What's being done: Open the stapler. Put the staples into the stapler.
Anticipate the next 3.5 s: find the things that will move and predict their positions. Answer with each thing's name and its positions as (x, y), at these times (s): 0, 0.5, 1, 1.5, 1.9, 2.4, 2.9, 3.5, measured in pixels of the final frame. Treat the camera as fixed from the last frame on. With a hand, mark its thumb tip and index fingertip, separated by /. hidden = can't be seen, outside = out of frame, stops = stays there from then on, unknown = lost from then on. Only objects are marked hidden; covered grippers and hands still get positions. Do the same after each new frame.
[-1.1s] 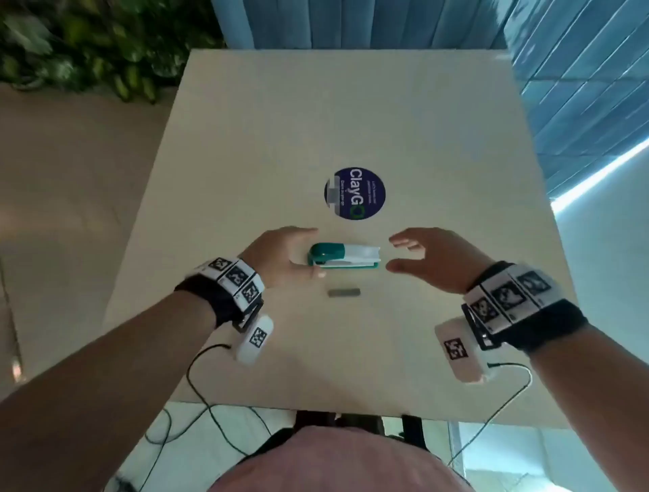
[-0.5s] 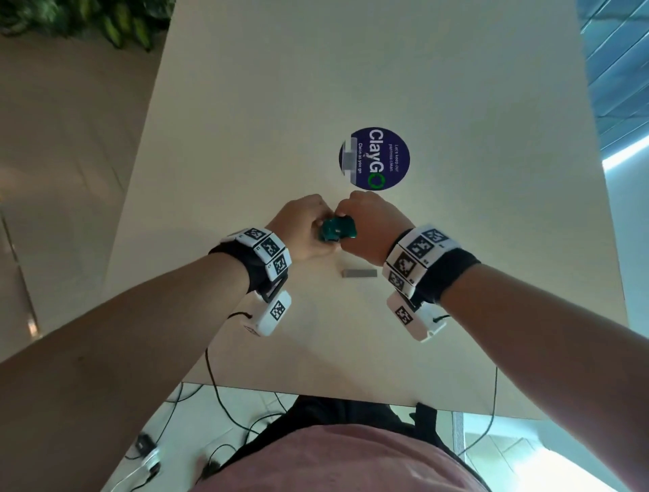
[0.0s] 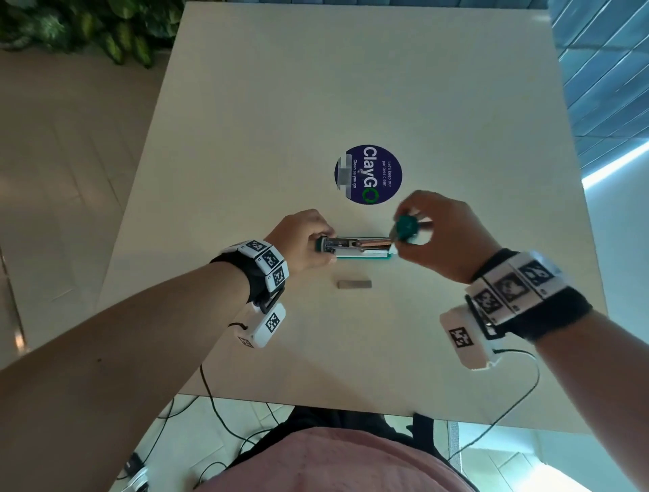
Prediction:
teal and white stapler: (360, 246) (380, 246) (383, 249) stops
grey strip of staples: (355, 284) (355, 284) (355, 284) (358, 284) (351, 242) stops
left hand: (333, 261)/(333, 238) (333, 260)/(333, 237) (340, 260)/(335, 232) (355, 290)/(359, 287) (351, 245)/(354, 243) (352, 245)/(355, 243) (343, 252)/(352, 241) (336, 255)/(340, 227)
right hand: (398, 246)/(395, 225) (433, 254)/(428, 240) (432, 260)/(426, 243) (431, 261)/(426, 244) (433, 262)/(425, 245) (432, 261)/(425, 244) (432, 262)/(426, 244) (432, 263)/(431, 238)

